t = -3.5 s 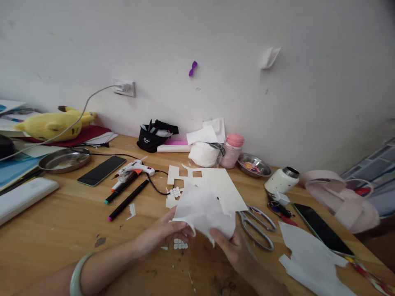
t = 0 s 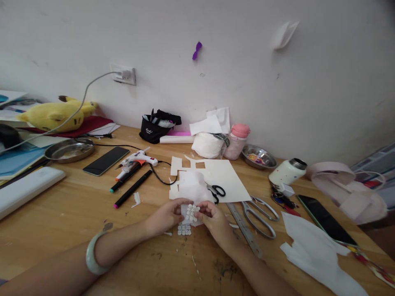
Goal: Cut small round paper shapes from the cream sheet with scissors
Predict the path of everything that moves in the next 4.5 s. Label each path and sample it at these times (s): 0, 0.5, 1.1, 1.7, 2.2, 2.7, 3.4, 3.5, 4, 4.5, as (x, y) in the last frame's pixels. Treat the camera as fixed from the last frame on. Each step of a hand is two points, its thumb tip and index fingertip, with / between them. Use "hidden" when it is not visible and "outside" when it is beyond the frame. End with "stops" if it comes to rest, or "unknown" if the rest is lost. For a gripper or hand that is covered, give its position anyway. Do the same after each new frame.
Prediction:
small paper grid of circles: (192, 213) (190, 215) (190, 215) (189, 216) (188, 216) (188, 216) (186, 217) (186, 216) (181, 201) (173, 184)
thin white fabric sheet: (194, 191) (195, 191) (193, 191) (192, 191) (191, 191) (191, 192) (191, 194) (191, 195) (191, 190) (183, 170)
large silver scissors: (257, 212) (257, 212) (257, 212) (257, 212) (257, 212) (257, 212) (257, 212) (257, 212) (255, 213) (268, 197)
left hand: (184, 220)/(194, 206) (182, 223)/(194, 206) (184, 225)/(195, 204) (188, 217)/(194, 208) (188, 214)/(192, 208) (188, 214)/(189, 211) (186, 215)/(193, 208) (184, 213)/(192, 207) (180, 199)/(186, 192) (173, 184)/(175, 174)
right hand: (195, 212)/(196, 210) (195, 212)/(191, 210) (194, 213)/(194, 210) (192, 215)/(193, 209) (192, 215)/(192, 210) (193, 214)/(193, 209) (200, 203)/(198, 205) (207, 199)/(205, 203) (255, 213)/(253, 209) (264, 196)/(267, 202)

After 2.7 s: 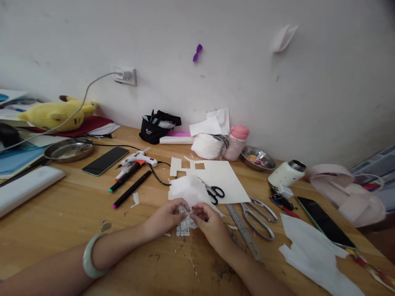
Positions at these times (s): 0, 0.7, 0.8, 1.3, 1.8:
small paper grid of circles: (187, 217) (185, 218) (184, 217) (180, 201) (172, 185)
thin white fabric sheet: (190, 192) (190, 195) (190, 196) (190, 190) (182, 171)
large silver scissors: (256, 214) (256, 214) (256, 214) (254, 214) (267, 198)
left hand: (186, 215)/(188, 212) (185, 216)/(192, 209) (183, 214)/(191, 208) (179, 199)/(185, 193) (173, 185)/(175, 175)
right hand: (192, 215)/(192, 210) (199, 204)/(197, 206) (206, 200)/(204, 204) (254, 215)/(252, 210) (263, 198)/(266, 203)

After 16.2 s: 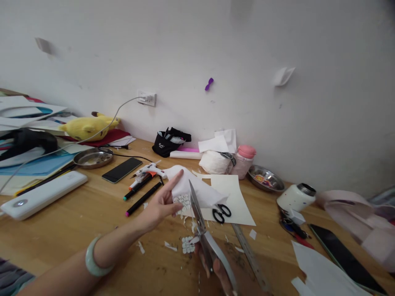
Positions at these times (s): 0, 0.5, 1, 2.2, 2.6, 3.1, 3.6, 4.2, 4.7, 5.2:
small paper grid of circles: (182, 203) (174, 193) (186, 213) (200, 228) stops
thin white fabric sheet: (190, 188) (183, 186) (191, 195) (204, 206) (203, 206) stops
large silver scissors: hidden (216, 234) (227, 212) (231, 219) stops
left hand: (184, 206)/(181, 171) (177, 194)/(177, 171) (187, 219)/(194, 199) (199, 220)/(199, 205) (199, 227)/(196, 223) (197, 231)/(200, 224) (197, 225)/(202, 222) (195, 229)/(201, 220) stops

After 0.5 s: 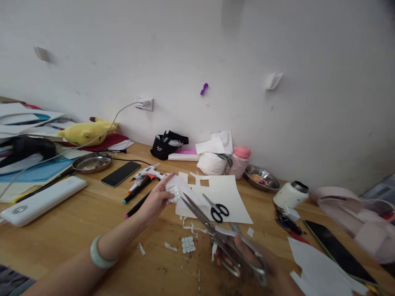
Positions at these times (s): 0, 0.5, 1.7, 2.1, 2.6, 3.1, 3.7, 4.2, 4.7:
small paper grid of circles: (173, 194) (185, 214) (199, 228) stops
thin white fabric sheet: (181, 187) (190, 196) (203, 206) stops
large silver scissors: (215, 233) (225, 212) (229, 218) stops
left hand: (176, 195)/(176, 173) (186, 219)/(193, 200) (198, 219)/(198, 205) (198, 227)/(195, 223) (196, 230)/(200, 224) (197, 225)/(201, 222) (195, 228)/(201, 220) stops
right hand: (242, 235)/(221, 262) (226, 219)/(230, 221) (202, 228)/(204, 237) stops

